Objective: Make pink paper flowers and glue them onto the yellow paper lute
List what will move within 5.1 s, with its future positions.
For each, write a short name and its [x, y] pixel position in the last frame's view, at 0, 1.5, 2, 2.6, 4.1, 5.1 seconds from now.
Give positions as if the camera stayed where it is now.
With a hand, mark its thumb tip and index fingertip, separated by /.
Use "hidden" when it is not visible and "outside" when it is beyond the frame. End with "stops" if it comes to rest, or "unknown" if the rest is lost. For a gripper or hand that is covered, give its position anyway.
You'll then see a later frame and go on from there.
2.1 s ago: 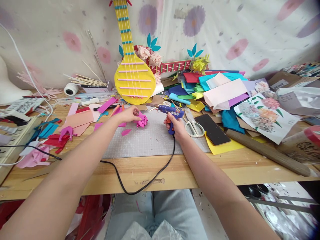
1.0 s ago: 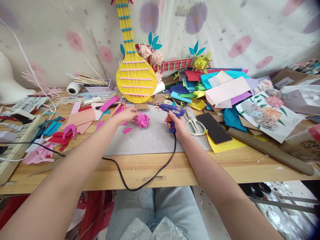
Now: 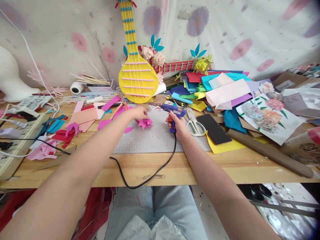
blue hot glue gun: [174, 112] [171, 113] [164, 118] [164, 118] [162, 119] [155, 125]
left hand: [149, 120]/[147, 119] [136, 122]/[132, 121] [132, 121]/[133, 119] [128, 128]/[127, 117] [130, 121]/[125, 111] [133, 121]/[127, 118]
right hand: [171, 111]/[169, 119] [167, 114]/[166, 122] [158, 120]/[160, 126] [157, 121]/[159, 124] [156, 122]/[158, 126] [149, 130]/[151, 128]

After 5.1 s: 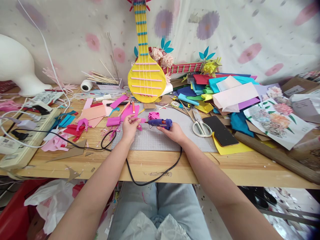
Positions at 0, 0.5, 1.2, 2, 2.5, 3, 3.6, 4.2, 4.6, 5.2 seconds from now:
blue hot glue gun: [162, 123] [164, 122] [164, 123] [163, 122] [182, 111] [185, 110] stops
right hand: [157, 128]/[158, 127] [158, 126]/[159, 124] [159, 127]/[159, 125] [157, 127]/[158, 126] [180, 111]/[176, 119] [184, 108]/[179, 116] stops

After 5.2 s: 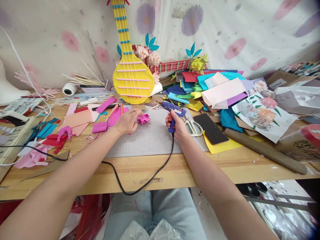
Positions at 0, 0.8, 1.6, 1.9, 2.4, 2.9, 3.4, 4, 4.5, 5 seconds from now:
blue hot glue gun: [173, 111] [174, 111] [171, 113] [169, 114] [168, 115] [165, 116] [164, 116] [151, 126] stops
left hand: [134, 123]/[143, 114] [138, 125]/[141, 108] [129, 128]/[128, 125] [131, 133]/[129, 132] [132, 134]/[128, 133] [128, 132]/[127, 133] [125, 130]/[125, 132] [131, 129]/[125, 127] stops
right hand: [172, 109]/[168, 118] [172, 109]/[168, 118] [168, 111]/[166, 120] [166, 113]/[165, 121] [164, 114]/[163, 123] [160, 117]/[161, 125] [159, 118]/[160, 127] [146, 132]/[149, 133] [147, 131]/[149, 132] [146, 131]/[147, 129]

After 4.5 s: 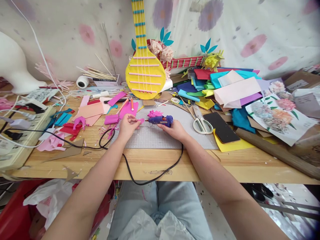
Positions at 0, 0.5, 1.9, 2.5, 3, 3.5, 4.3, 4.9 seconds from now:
blue hot glue gun: [162, 121] [161, 121] [162, 120] [161, 120] [158, 122] [162, 118] [188, 107] [187, 107]
left hand: [143, 121]/[134, 118] [142, 122]/[134, 118] [143, 121]/[135, 117] [143, 122]/[136, 118] [142, 122]/[136, 118] [142, 121]/[136, 118] [146, 113]/[150, 107] [148, 111]/[154, 103]
right hand: [158, 125]/[159, 126] [157, 125]/[157, 123] [157, 124]/[157, 123] [156, 125]/[157, 123] [154, 126]/[156, 125] [158, 123]/[159, 123] [185, 105]/[182, 114] [183, 105]/[181, 114]

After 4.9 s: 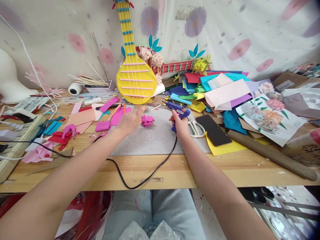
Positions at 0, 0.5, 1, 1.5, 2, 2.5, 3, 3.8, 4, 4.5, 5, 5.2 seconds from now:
blue hot glue gun: [178, 111] [177, 111] [177, 111] [177, 111] [177, 111] [175, 113] [173, 113] [153, 126] stops
left hand: [139, 117]/[145, 108] [143, 118]/[149, 112] [145, 125]/[151, 113] [144, 127]/[148, 111] [140, 124]/[145, 108] [131, 129]/[128, 124] [131, 129]/[130, 125] [133, 127]/[130, 128] [135, 127]/[132, 128] stops
right hand: [173, 110]/[172, 118] [172, 110]/[171, 119] [172, 110]/[170, 120] [172, 110]/[171, 120] [172, 110]/[171, 119] [170, 112]/[169, 120] [168, 114]/[168, 122] [149, 131]/[152, 131] stops

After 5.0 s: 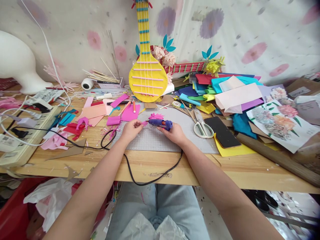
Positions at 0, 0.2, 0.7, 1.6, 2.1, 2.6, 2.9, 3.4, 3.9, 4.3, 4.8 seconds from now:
blue hot glue gun: [162, 123] [162, 124] [162, 124] [163, 123] [160, 125] [170, 118] [181, 113] [185, 111] stops
pink paper petal: [143, 123] [144, 123] [143, 122] [143, 122] [143, 122] [144, 122] [141, 120] [150, 103] [154, 111] [148, 107] [150, 109]
left hand: [145, 125]/[142, 126] [145, 125]/[142, 125] [145, 123]/[141, 125] [144, 124]/[142, 125] [145, 124]/[142, 124] [144, 124]/[141, 125] [142, 120]/[139, 121] [150, 105]/[148, 106] [158, 113]/[153, 114] [150, 110]/[146, 111] [153, 114]/[151, 116]
right hand: [158, 127]/[161, 128] [158, 128]/[161, 129] [158, 128]/[161, 129] [158, 127]/[162, 129] [156, 129]/[159, 129] [164, 122]/[165, 124] [180, 112]/[175, 120] [187, 107]/[180, 113] stops

